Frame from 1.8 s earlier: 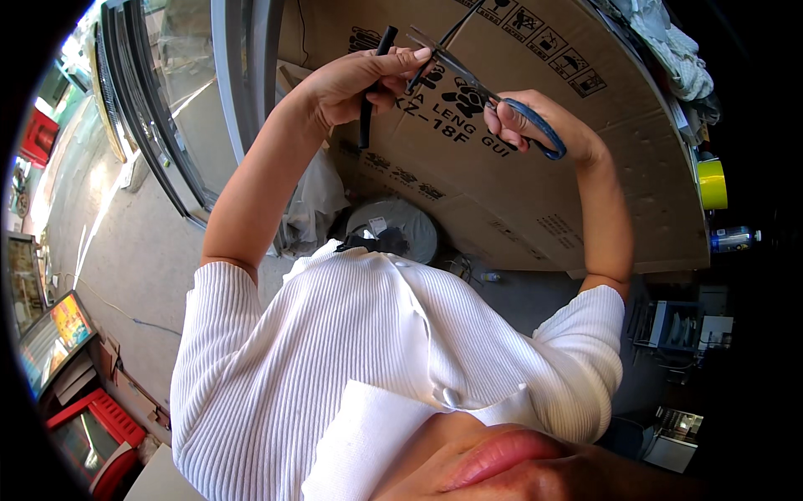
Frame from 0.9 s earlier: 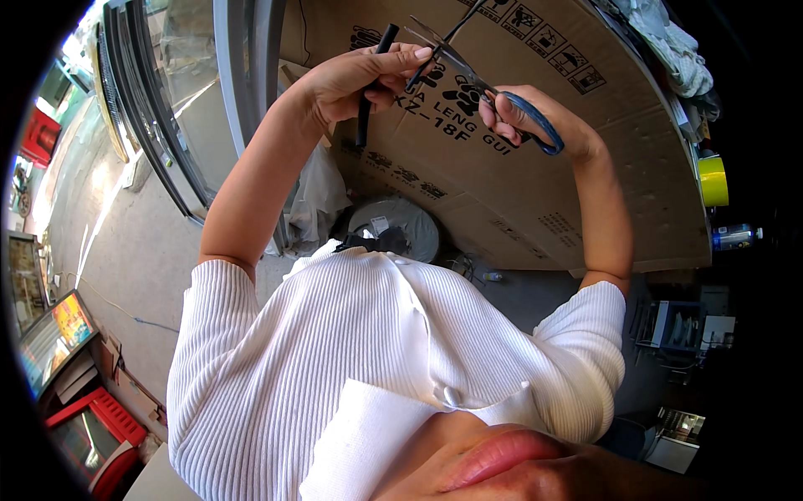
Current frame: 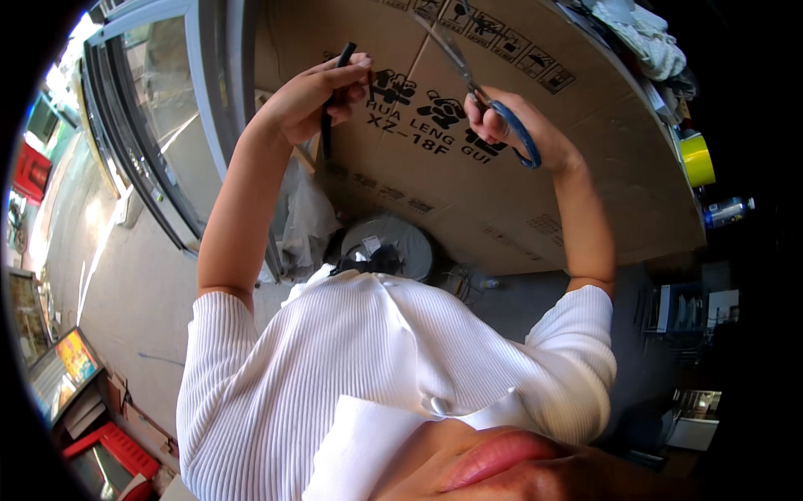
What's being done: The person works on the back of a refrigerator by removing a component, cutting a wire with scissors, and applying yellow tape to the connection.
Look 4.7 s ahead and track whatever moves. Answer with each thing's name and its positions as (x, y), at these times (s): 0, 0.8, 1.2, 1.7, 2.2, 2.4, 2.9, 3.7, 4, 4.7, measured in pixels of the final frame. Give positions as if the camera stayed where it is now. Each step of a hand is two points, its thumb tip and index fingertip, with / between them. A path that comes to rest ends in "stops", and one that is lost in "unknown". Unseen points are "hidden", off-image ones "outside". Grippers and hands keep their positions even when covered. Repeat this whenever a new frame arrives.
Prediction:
blue-handled scissors: (477, 91) (560, 34) (543, 42) (535, 49) (535, 79) (532, 77) (518, 73) (581, 27) outside outside
thick black heat-shrink tube: (330, 100) (430, 67) (437, 69) (436, 64) (400, 60) (395, 64) (394, 70) (376, 38) outside (379, 9)
long thin black tubing: (447, 32) (492, 16) (480, 16) (488, 22) (457, 9) (461, 12) (475, 12) outside outside outside
bunch of short black tubing pieces: (371, 85) (483, 44) (491, 49) (488, 50) (448, 47) (444, 53) (444, 63) (426, 23) outside outside
left hand: (365, 61)/(367, 71) (476, 27)/(482, 31) (481, 28)/(485, 35) (485, 27)/(492, 40) (451, 25)/(458, 36) (452, 32)/(456, 43) (458, 44)/(463, 50) (423, 4)/(434, 16) outside outside
right hand: (480, 114)/(479, 122) (522, 36)/(537, 40) (503, 45)/(518, 54) (505, 54)/(507, 65) (539, 87)/(540, 112) (529, 85)/(538, 111) (518, 81)/(528, 107) (553, 34)/(552, 51) outside outside

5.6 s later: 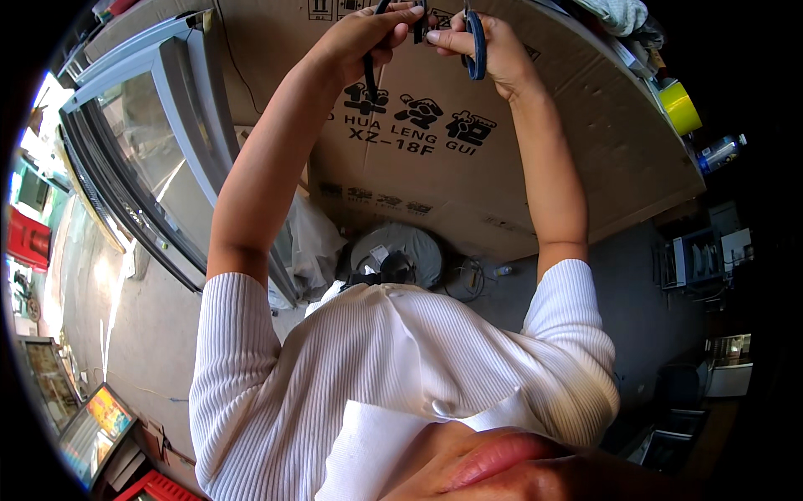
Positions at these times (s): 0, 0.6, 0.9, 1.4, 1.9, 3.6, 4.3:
blue-handled scissors: (470, 28) (479, 35) (483, 55) (468, 47) (469, 47) (266, 271) (277, 321)
thick black heat-shrink tube: (369, 53) (351, 52) (345, 49) (348, 53) (350, 56) (281, 321) (266, 343)
long thin black tubing: (424, 13) (408, 3) (403, 2) (422, 1) (422, 1) hidden hidden
bunch of short black tubing pieces: (418, 31) (396, 33) (389, 31) (397, 39) (400, 41) hidden hidden
left hand: (417, 6)/(419, 13) (397, 10)/(405, 16) (389, 10)/(398, 15) (401, 17)/(409, 21) (404, 20)/(410, 27) (253, 291)/(271, 282) (254, 311)/(262, 304)
right hand: (433, 38)/(453, 39) (478, 35)/(469, 63) (484, 54)/(492, 88) (464, 48)/(475, 80) (464, 53)/(473, 78) (293, 288)/(284, 266) outside

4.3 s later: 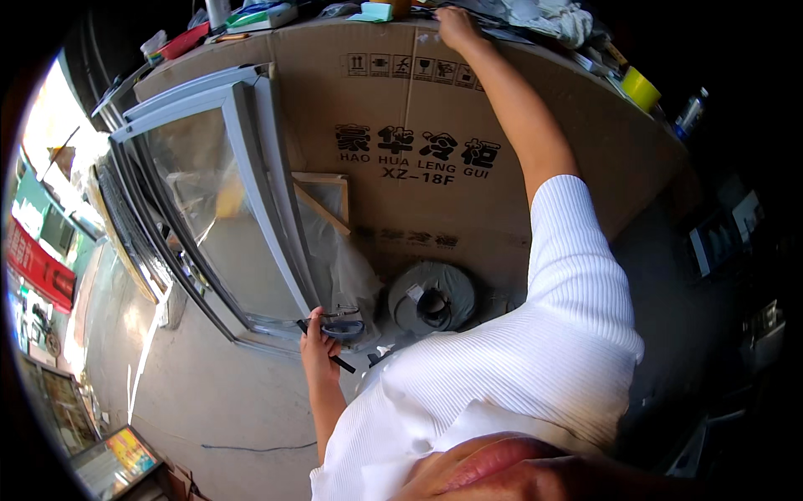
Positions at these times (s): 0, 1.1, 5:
blue-handled scissors: (336, 326) (255, 428) (33, 319)
thick black heat-shrink tube: (325, 347) (280, 440) (35, 322)
left hand: (315, 316)/(322, 310) (245, 431)/(245, 420) (32, 322)/(32, 319)
right hand: (441, 20)/(436, 12) outside unknown

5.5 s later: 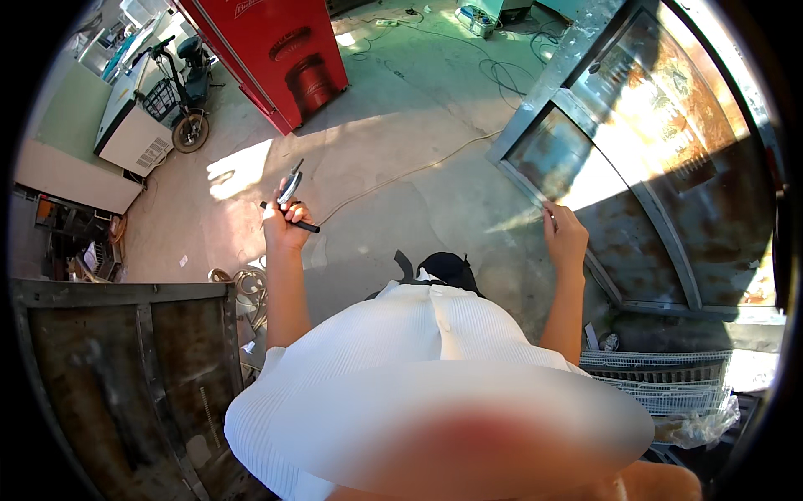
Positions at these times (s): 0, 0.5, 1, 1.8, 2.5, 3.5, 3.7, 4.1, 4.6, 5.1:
blue-handled scissors: (290, 185) (357, 51) outside (438, 5) outside outside outside outside outside (400, 16)
thick black heat-shrink tube: (291, 218) (355, 67) hidden hidden hidden outside outside (402, 2) (380, 3) outside
left hand: (275, 189)/(283, 179) (359, 45)/(365, 52) outside (395, 8)/(391, 11) outside outside outside (403, 1)/(402, 3) outside outside
right hand: (549, 211)/(549, 205) (419, 41)/(417, 35) (401, 4)/outside (439, 6)/(446, 8) outside outside outside outside outside (397, 18)/(401, 19)

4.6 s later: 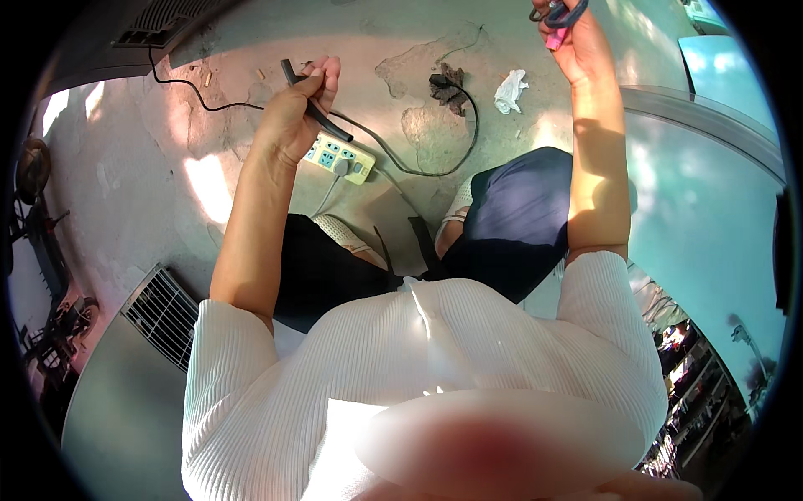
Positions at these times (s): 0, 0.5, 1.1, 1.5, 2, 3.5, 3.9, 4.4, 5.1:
blue-handled scissors: (556, 13) (413, 71) (427, 25) (435, 54) (473, 73) (491, 23) (464, 30) (471, 44) (582, 5)
thick black heat-shrink tube: (311, 108) (319, 70) (329, 53) (379, 84) (401, 79) (473, 9) (432, 24) (417, 75) (417, 75)
bunch of short black tubing pieces: hidden hidden hidden (351, 26) (298, 28) hidden hidden (397, 87) (397, 87)
pink lighter: (556, 38) (480, 68) (427, 96) stops
black power cord with plug: (358, 125) (358, 125) (358, 125) (358, 125) (358, 125) (387, 158) (401, 149) (349, 126) (309, 143)
left hand: (315, 69)/(325, 62) (287, 7)/outside (315, 14)/(332, 6) (350, 14)/(369, 7) (304, 19)/(321, 10) (431, 91)/(426, 74) (445, 106)/(432, 83) (357, 36)/(339, 21) outside
right hand: outside (397, 78)/(411, 85) (404, 32)/(410, 34) (404, 76)/(423, 64) (446, 97)/(465, 83) (487, 18)/(499, 19) (449, 41)/(464, 36) (449, 50)/(454, 59) (572, 7)/(530, 1)

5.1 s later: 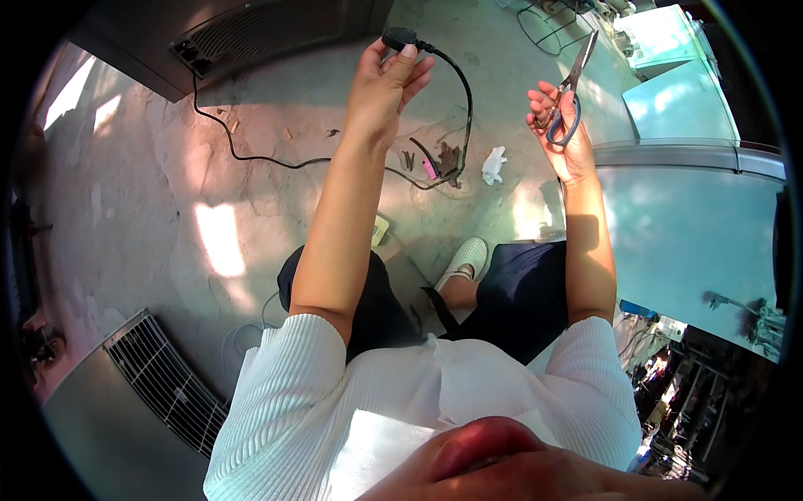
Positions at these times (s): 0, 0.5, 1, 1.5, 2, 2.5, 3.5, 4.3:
blue-handled scissors: (568, 90) (499, 111) (621, 97) (648, 172) (656, 210) (661, 199) (660, 188) (667, 186)
black power cord with plug: (401, 175) (407, 190) (453, 143) (503, 112) (508, 148) (486, 150) (511, 160) (454, 139)
left hand: (411, 47)/(403, 42) (437, 65)/(415, 54) (402, 78)/(399, 72) (455, 104)/(452, 98) (484, 139)/(484, 134) (463, 131)/(473, 126) (480, 170)/(490, 157) (474, 171)/(487, 154)
right hand: (564, 92)/(535, 89) (471, 122)/(475, 116) (604, 86)/(602, 85) (650, 154)/(646, 154) (659, 194)/(656, 193) (658, 180)/(654, 184) (647, 177)/(645, 178) (655, 175)/(655, 176)

